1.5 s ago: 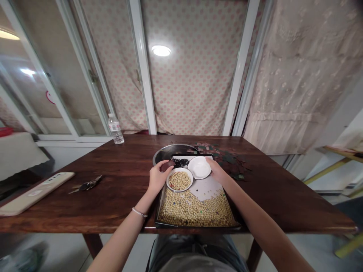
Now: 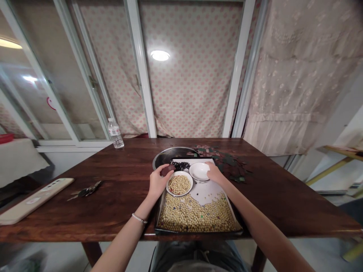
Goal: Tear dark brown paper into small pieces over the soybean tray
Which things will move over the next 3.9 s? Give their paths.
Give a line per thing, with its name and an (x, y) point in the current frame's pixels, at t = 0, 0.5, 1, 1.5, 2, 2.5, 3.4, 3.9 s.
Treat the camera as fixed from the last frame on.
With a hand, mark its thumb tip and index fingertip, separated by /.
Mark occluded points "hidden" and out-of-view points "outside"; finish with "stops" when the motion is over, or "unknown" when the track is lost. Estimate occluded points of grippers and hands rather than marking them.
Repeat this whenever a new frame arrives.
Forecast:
empty white bowl: (200, 172) (206, 172) (203, 173) (206, 188) stops
dark brown paper: (167, 170) (167, 171) (167, 170) (169, 171) (169, 171) (172, 171) (193, 177) (193, 177)
left hand: (172, 171)/(170, 166) (172, 171)/(170, 166) (172, 171)/(170, 166) (174, 172)/(171, 166) (175, 173)/(172, 167) (177, 174)/(175, 167) (196, 183)/(199, 176) (196, 184)/(199, 177)
right hand: (208, 173)/(202, 165) (214, 164)/(209, 160) (214, 175)/(206, 166) (218, 199)/(209, 183) (213, 199)/(205, 185) (211, 199)/(203, 186) (204, 207)/(202, 211) (203, 183)/(202, 184)

